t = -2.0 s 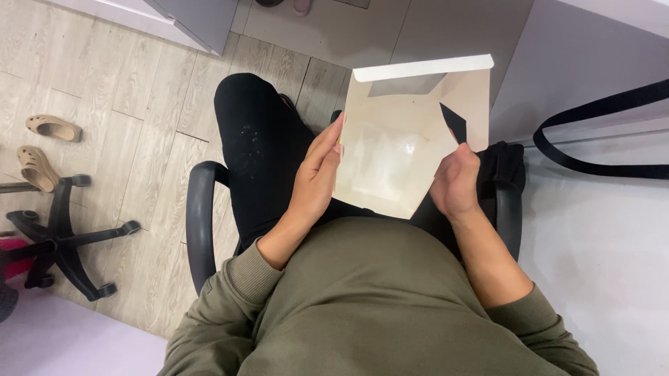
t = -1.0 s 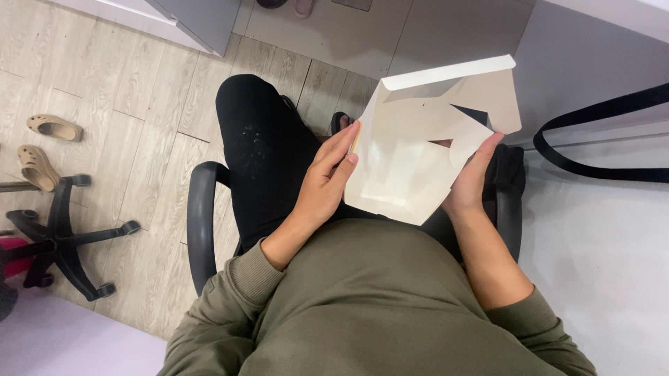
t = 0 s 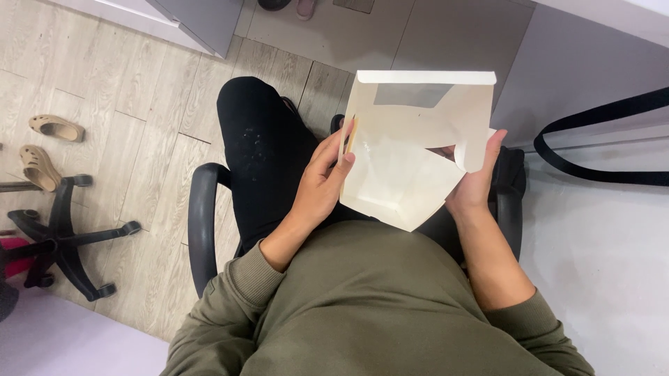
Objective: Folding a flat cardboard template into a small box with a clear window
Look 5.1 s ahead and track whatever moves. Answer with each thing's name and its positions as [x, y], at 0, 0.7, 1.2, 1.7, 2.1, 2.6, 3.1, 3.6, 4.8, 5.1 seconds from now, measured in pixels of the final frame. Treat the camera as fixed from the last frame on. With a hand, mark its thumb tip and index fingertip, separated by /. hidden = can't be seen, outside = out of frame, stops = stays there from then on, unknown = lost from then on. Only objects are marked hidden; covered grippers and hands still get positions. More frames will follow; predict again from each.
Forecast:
white cardboard box with clear window: [410, 148] [368, 133] [325, 130] [290, 144] [289, 143] [318, 139] [367, 139] [391, 143] [280, 147] [286, 144]
left hand: [350, 152]/[349, 121] [324, 141]/[330, 119] [293, 149]/[304, 128] [267, 171]/[275, 153] [264, 171]/[271, 153] [290, 159]/[300, 140] [330, 151]/[341, 137] [352, 151]/[363, 137] [254, 175]/[261, 159] [260, 170]/[266, 150]
right hand: [513, 131]/[442, 118] [457, 122]/[418, 116] [398, 146]/[386, 110] [339, 147]/[326, 111] [347, 149]/[320, 114] [377, 160]/[363, 115] [418, 179]/[420, 125] [433, 176]/[451, 129] [324, 132]/[312, 103] [330, 140]/[319, 113]

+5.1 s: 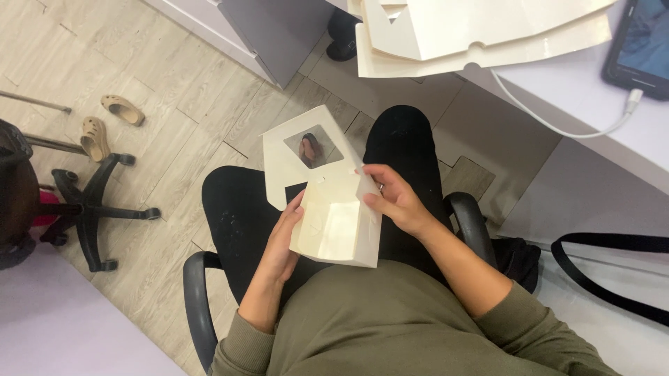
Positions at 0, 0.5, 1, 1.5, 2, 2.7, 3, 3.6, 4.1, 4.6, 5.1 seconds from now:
white cardboard box with clear window: [326, 190] [352, 198] [401, 212] [403, 212] [357, 199] [302, 203] [309, 208] [364, 193] [437, 222] [393, 199] [322, 204]
left hand: [298, 207]/[306, 189] [318, 196]/[329, 181] [368, 198]/[378, 189] [370, 200]/[380, 192] [324, 200]/[334, 186] [275, 213]/[285, 197] [282, 211]/[292, 196] [336, 196]/[335, 169] [399, 230]/[388, 178] [367, 215]/[347, 170] [304, 209]/[279, 181]
right hand: [366, 198]/[362, 171] [387, 235]/[399, 193] [419, 259]/[448, 220] [415, 265]/[447, 218] [392, 226]/[401, 190] [342, 221]/[336, 187] [347, 237]/[339, 204] [406, 232]/[430, 187] [459, 244]/[466, 220] [428, 222]/[433, 194] [365, 200]/[360, 175]

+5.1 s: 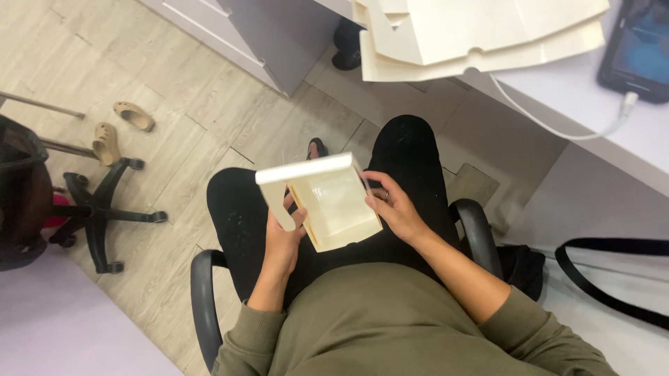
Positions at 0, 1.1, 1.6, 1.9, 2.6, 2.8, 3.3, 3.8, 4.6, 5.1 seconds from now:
white cardboard box with clear window: [326, 201] [369, 213] [434, 230] [424, 224] [369, 210] [354, 208] [335, 212] [361, 218] [424, 242] [417, 229]
left hand: [308, 202]/[284, 177] [355, 214]/[337, 177] [395, 239]/[397, 190] [400, 223]/[392, 182] [344, 210]/[337, 184] [328, 208]/[315, 175] [305, 212]/[293, 185] [334, 216]/[321, 182] [391, 226]/[406, 195] [381, 221]/[384, 182]
right hand: [368, 197]/[363, 173] [407, 212]/[408, 190] [468, 237]/[466, 219] [450, 240]/[461, 216] [396, 219]/[399, 180] [379, 211]/[377, 178] [355, 197]/[351, 177] [390, 193]/[382, 183] [505, 242]/[476, 220] [477, 262]/[454, 210]

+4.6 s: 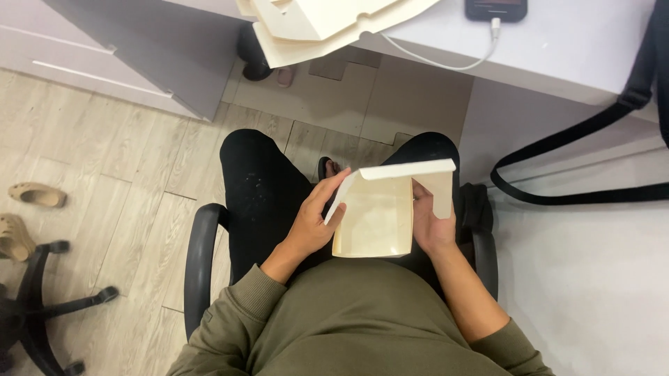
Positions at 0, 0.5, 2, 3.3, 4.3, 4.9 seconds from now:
white cardboard box with clear window: [380, 207] [370, 197] [285, 220] [356, 210] [283, 213] [290, 204]
left hand: [345, 202]/[348, 169] [335, 201]/[325, 163] [240, 237]/[243, 207] [343, 248]/[335, 173] [282, 236]/[229, 193] [279, 230]/[236, 189]
right hand: [447, 181]/[417, 171] [430, 206]/[397, 170] [320, 182]/[306, 176] [390, 189]/[386, 188] [314, 203]/[297, 170] [322, 188]/[304, 169]

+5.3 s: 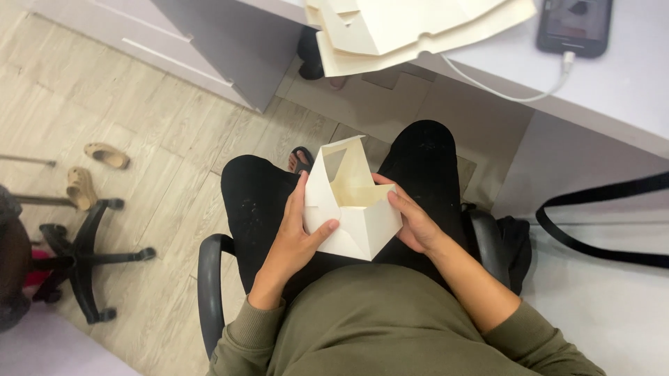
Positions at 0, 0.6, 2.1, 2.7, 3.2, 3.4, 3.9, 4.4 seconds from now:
white cardboard box with clear window: [349, 203] [399, 209] [334, 204] [326, 206] [354, 204] [368, 200] [413, 211] [400, 201]
left hand: [340, 220]/[302, 173] [392, 219]/[364, 163] [328, 230]/[298, 185] [323, 233]/[292, 192] [357, 262]/[311, 181] [360, 257]/[327, 176] [389, 265]/[379, 172] [381, 247]/[362, 169]
right hand: [392, 193]/[374, 176] [442, 220]/[431, 194] [369, 187]/[353, 171] [357, 189]/[342, 174] [384, 190]/[370, 173] [404, 190]/[388, 175] [445, 214]/[441, 196] [426, 211]/[429, 193]

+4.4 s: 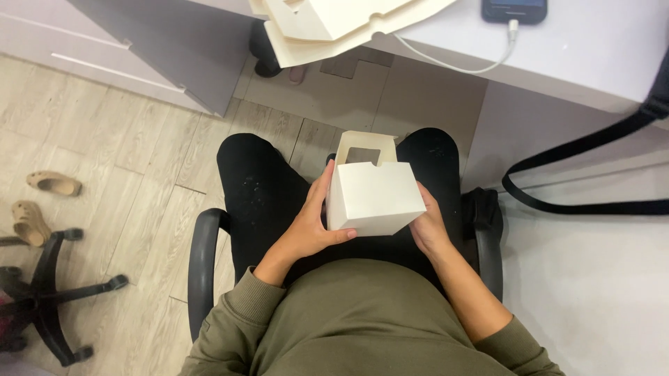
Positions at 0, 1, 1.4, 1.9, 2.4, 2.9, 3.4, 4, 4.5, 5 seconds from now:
white cardboard box with clear window: [372, 189] [273, 199] [274, 203] [316, 208] [363, 207] [348, 216] [316, 215] [288, 224] [291, 223] [318, 213]
left hand: [360, 238]/[330, 162] [271, 223]/[230, 195] [261, 223]/[230, 201] [304, 222]/[269, 170] [353, 221]/[338, 165] [342, 218]/[338, 174] [283, 199]/[293, 180] [247, 227]/[253, 202] [251, 222]/[258, 199] [281, 207]/[292, 182]
right hand: [399, 195]/[400, 178] [315, 214]/[307, 184] [314, 217]/[306, 169] [344, 221]/[337, 168] [414, 197]/[395, 173] [381, 238]/[385, 178] [352, 245]/[345, 169] [315, 212]/[305, 162] [321, 229]/[306, 179] [348, 213]/[341, 175]

